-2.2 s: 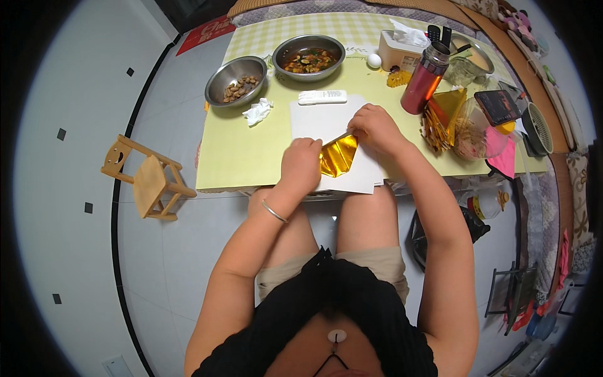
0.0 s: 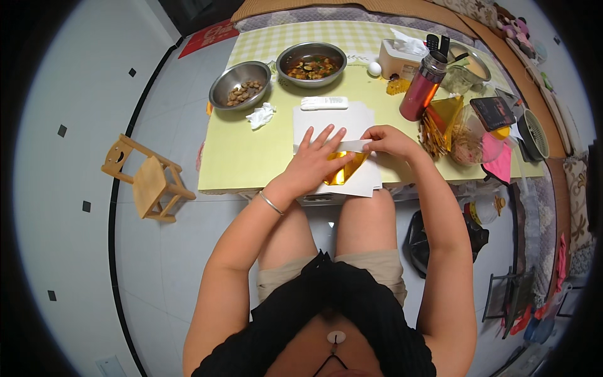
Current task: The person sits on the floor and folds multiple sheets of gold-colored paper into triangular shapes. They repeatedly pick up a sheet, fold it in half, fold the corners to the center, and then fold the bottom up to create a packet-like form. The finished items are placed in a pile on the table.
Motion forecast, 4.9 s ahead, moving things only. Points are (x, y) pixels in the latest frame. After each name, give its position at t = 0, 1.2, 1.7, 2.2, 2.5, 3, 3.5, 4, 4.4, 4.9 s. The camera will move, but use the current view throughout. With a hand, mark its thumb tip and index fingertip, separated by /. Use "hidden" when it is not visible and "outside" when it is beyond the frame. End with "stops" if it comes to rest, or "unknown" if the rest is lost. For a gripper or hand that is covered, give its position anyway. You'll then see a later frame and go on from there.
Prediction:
gold foil paper sheet: (343, 162) (332, 165) (336, 165) (331, 168) (331, 170) (331, 170) (329, 159) (328, 158) (329, 158) (325, 190)
left hand: (331, 164)/(353, 153) (313, 162)/(305, 138) (317, 162)/(314, 123) (314, 161)/(327, 141) (319, 166)/(331, 156) (314, 190)/(317, 162) (318, 162)/(317, 145) (321, 172)/(318, 147) (321, 173)/(318, 145) (306, 198)/(308, 174)
right hand: (364, 153)/(361, 146) (365, 153)/(372, 153) (365, 153)/(368, 150) (352, 158)/(346, 136) (348, 165)/(342, 154) (350, 186)/(349, 157) (343, 163)/(348, 142) (336, 171)/(349, 142) (334, 172)/(350, 139) (349, 194)/(348, 172)

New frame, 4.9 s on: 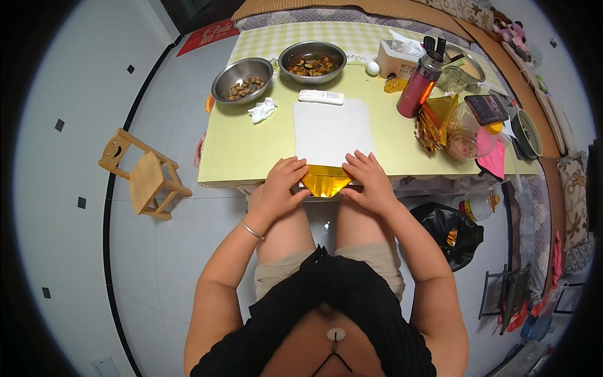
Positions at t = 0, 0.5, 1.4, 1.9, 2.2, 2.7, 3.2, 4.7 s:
gold foil paper sheet: (326, 180) (324, 146) (345, 154) (416, 109) (439, 115) (441, 109) stops
gold foil paper sheet: hidden hidden hidden (342, 133) (342, 133) (342, 133) (337, 145) (330, 137)
left hand: (305, 190)/(308, 167) (290, 156)/(286, 152) (304, 164)/(304, 160) (386, 132)/(383, 134) (420, 127)/(418, 131) (382, 141)/(373, 138) (311, 190)/(311, 156) (299, 147)/(294, 140)
right hand: (348, 187)/(347, 165) (359, 153)/(364, 151) (375, 162)/(372, 163) (458, 159)/(456, 146) (458, 186)/(453, 180) (420, 185)/(417, 181) (357, 190)/(352, 167) (359, 137)/(369, 142)

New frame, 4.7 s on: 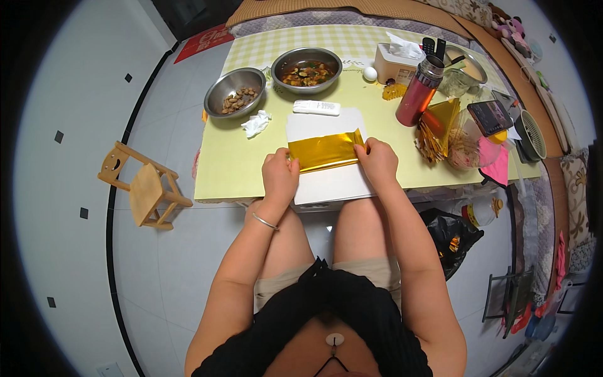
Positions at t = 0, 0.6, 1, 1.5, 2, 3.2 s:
gold foil paper sheet: (325, 152) (327, 147) (325, 154) (328, 154) (330, 159) (334, 167)
left hand: (295, 161)/(290, 154) (328, 194)/(329, 162) (295, 163)/(288, 145) (293, 157)/(293, 154) (299, 160)/(297, 164) (317, 178)/(330, 164)
right hand: (357, 149)/(367, 153) (328, 179)/(332, 150) (363, 158)/(369, 141) (358, 146)/(361, 133) (364, 140)/(363, 145) (354, 164)/(352, 149)

